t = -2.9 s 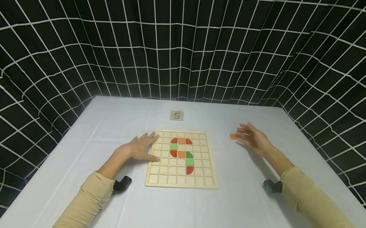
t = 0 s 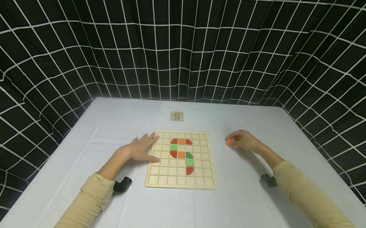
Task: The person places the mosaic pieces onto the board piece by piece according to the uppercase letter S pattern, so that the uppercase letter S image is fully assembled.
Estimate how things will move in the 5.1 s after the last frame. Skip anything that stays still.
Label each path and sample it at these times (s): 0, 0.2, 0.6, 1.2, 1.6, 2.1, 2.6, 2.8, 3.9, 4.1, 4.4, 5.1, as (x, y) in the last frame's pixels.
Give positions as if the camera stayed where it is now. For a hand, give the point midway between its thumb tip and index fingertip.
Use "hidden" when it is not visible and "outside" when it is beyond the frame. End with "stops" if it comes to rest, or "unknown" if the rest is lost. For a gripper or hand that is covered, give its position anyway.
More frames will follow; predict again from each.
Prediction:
orange square tile: (230, 142) (226, 141) (215, 145) (199, 154) (190, 160) (182, 167) (181, 169) stops
right hand: (231, 142) (228, 140) (216, 144) (200, 152) (191, 159) (183, 166) (182, 169) (182, 169) (182, 169) (184, 159) (196, 138) (234, 115)

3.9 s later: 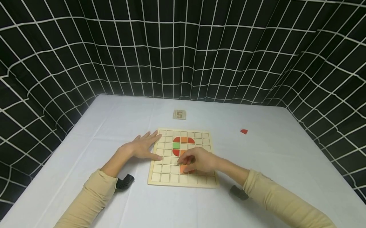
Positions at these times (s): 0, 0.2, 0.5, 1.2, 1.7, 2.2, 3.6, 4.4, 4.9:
red quarter-circle tile: (244, 131) (244, 131) (244, 131) (244, 131) (244, 131) (243, 132) (225, 133) (207, 139) (190, 148)
right hand: (184, 168) (186, 158) (199, 137) (238, 115) (252, 118) (249, 127) (226, 134) (209, 140) (192, 146)

